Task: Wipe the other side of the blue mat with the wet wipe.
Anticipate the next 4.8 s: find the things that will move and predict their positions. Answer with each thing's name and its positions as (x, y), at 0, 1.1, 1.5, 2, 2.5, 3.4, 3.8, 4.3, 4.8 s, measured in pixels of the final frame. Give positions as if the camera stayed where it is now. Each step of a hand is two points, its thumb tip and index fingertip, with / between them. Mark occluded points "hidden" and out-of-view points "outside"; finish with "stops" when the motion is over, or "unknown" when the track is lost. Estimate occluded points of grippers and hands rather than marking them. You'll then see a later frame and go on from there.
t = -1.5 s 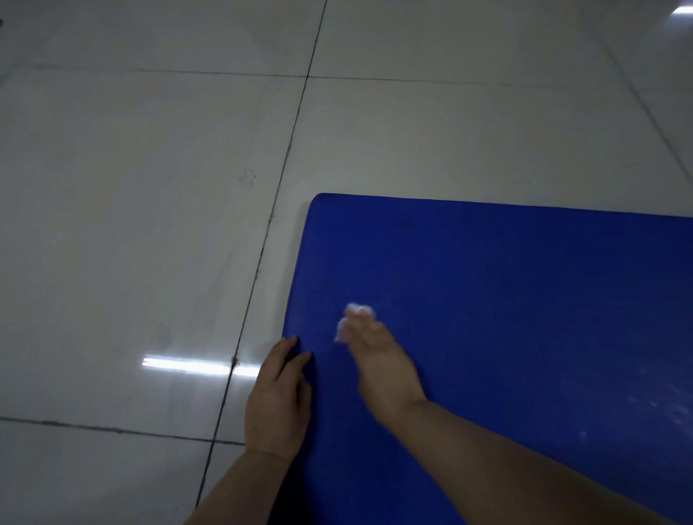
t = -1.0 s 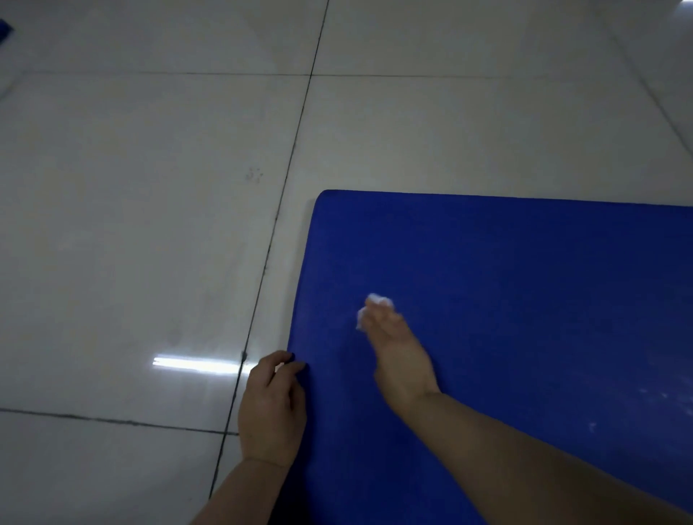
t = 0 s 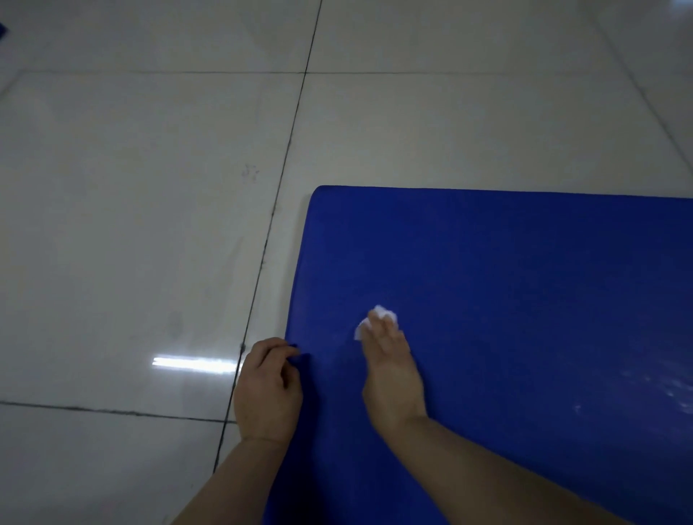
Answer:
white wet wipe: (377, 318) (311, 392) (360, 360) (359, 357) (367, 350) (277, 442) (364, 410) (338, 457) (311, 509)
left hand: (284, 373)/(296, 355) (266, 370)/(285, 355) (313, 404)/(316, 377) (321, 399)/(317, 372) (317, 402)/(327, 369) (225, 428)/(238, 397) (247, 431)/(265, 408) (239, 437)/(260, 410) (229, 444)/(250, 413)
right hand: (358, 370)/(362, 323) (311, 458)/(293, 404) (356, 432)/(352, 368) (361, 398)/(352, 356) (378, 387)/(364, 345) (281, 504)/(261, 454) (390, 459)/(365, 415) (375, 503)/(336, 464) outside

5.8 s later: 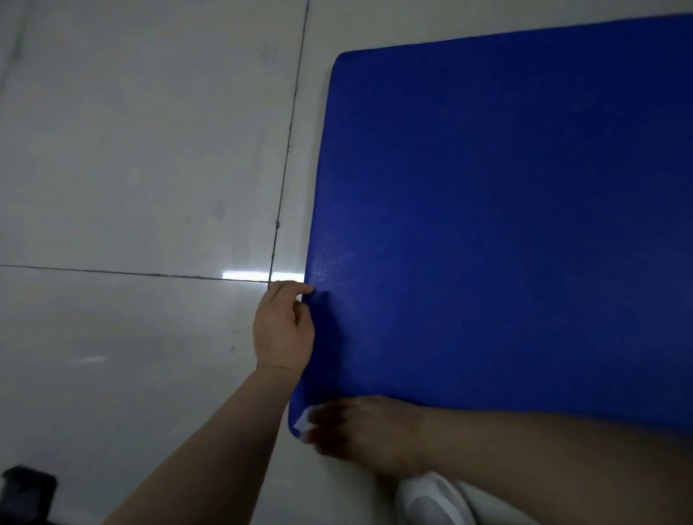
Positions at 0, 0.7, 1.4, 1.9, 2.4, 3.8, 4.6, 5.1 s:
white wet wipe: (306, 420) (364, 410) (391, 337) (400, 342) (431, 363) (435, 302) (414, 235) (414, 225)
left hand: (289, 304)/(306, 289) (313, 320)/(329, 306) (350, 342)/(364, 304) (362, 317)/(371, 280) (368, 313)/(366, 283) (369, 308)/(371, 279) (384, 303)/(389, 271) (384, 277)/(388, 257)
right hand: (335, 452)/(312, 445) (387, 443)/(356, 433) (419, 361)/(386, 345) (406, 397)/(382, 357) (439, 413)/(425, 362) (447, 347)/(429, 300) (413, 271)/(403, 243) (410, 259)/(401, 235)

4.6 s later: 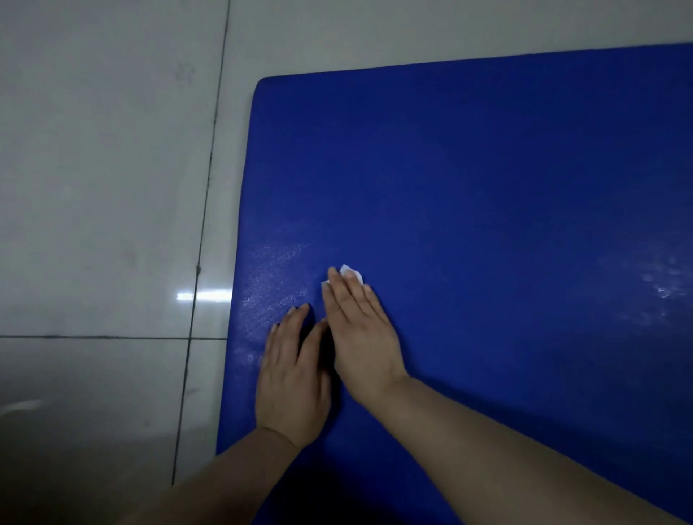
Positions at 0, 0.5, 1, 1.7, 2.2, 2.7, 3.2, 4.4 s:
white wet wipe: (345, 277) (345, 266) (352, 227) (365, 194) (347, 187) (417, 144) (400, 109) (415, 116)
left hand: (316, 357)/(321, 318) (314, 327)/(319, 303) (310, 287)/(309, 257) (307, 285)/(309, 256) (308, 283)/(312, 259) (313, 221)/(309, 197) (312, 221)/(309, 197) (325, 174)/(313, 158)
right hand: (344, 320)/(335, 285) (341, 306)/(333, 276) (343, 279)/(338, 234) (386, 220)/(376, 170) (345, 227)/(325, 177) (406, 198)/(400, 149) (399, 147)/(392, 93) (408, 180)/(400, 124)

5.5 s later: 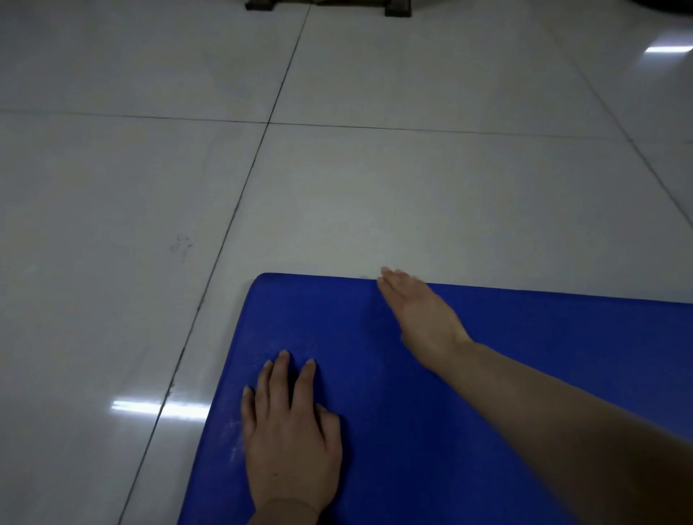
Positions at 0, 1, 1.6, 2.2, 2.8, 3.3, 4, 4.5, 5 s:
white wet wipe: (396, 275) (412, 291) (452, 301) (396, 288) (413, 305) (453, 307) (388, 387) (382, 426) (392, 484)
left hand: (319, 407)/(308, 369) (317, 406)/(305, 366) (317, 406)/(303, 367) (316, 404)/(302, 365) (320, 407)/(306, 370) (311, 437)/(296, 393) (309, 435)/(295, 391) (305, 440)/(295, 395) outside/(319, 471)
right hand: (408, 307)/(381, 259) (443, 312)/(418, 262) (471, 344)/(447, 286) (403, 324)/(386, 275) (409, 346)/(398, 292) (468, 341)/(452, 283) (369, 415)/(359, 353) (352, 479)/(363, 404) outside/(367, 459)

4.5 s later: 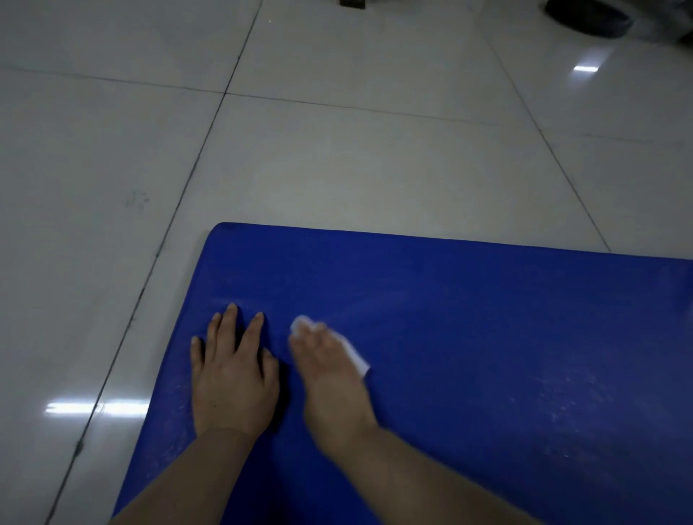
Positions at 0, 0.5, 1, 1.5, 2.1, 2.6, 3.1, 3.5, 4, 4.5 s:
white wet wipe: (327, 340) (335, 382) (330, 404) (320, 437) (328, 445) (311, 453) (303, 512) outside outside outside
left hand: (261, 354)/(252, 324) (265, 415)/(273, 380) (265, 414)/(272, 381) (260, 415)/(269, 386) (234, 472)/(247, 425) (233, 471)/(245, 425) (232, 510)/(249, 455) outside/(254, 480) outside/(247, 487) outside/(269, 507)
right hand: (302, 384)/(311, 321) (302, 430)/(314, 362) (307, 481)/(297, 403) (300, 484)/(289, 418) (334, 521)/(300, 446) (329, 524)/(300, 464) outside outside outside outside

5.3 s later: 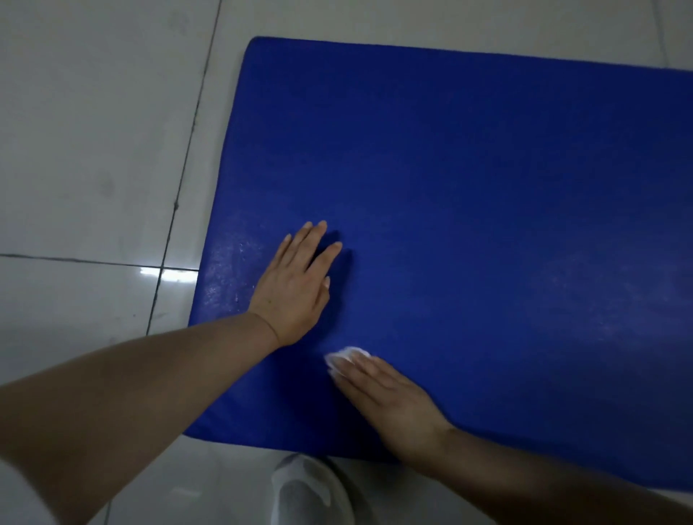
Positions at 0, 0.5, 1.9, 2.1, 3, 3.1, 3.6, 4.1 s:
white wet wipe: (346, 358) (306, 389) (465, 346) (487, 312) (459, 229) (428, 224) (418, 199) (463, 155)
left hand: (322, 276)/(328, 246) (337, 275)/(345, 243) (382, 271)/(390, 236) (376, 276)/(384, 243) (375, 275)/(381, 248) (376, 274)/(382, 247) (385, 244)/(393, 230) (406, 206)/(401, 189)
right hand: (370, 400)/(335, 364) (346, 409)/(308, 395) (465, 396)/(461, 343) (469, 351)/(480, 309) (452, 285)/(451, 235) (435, 281)/(422, 232) (434, 248)/(422, 203) (472, 205)/(467, 158)

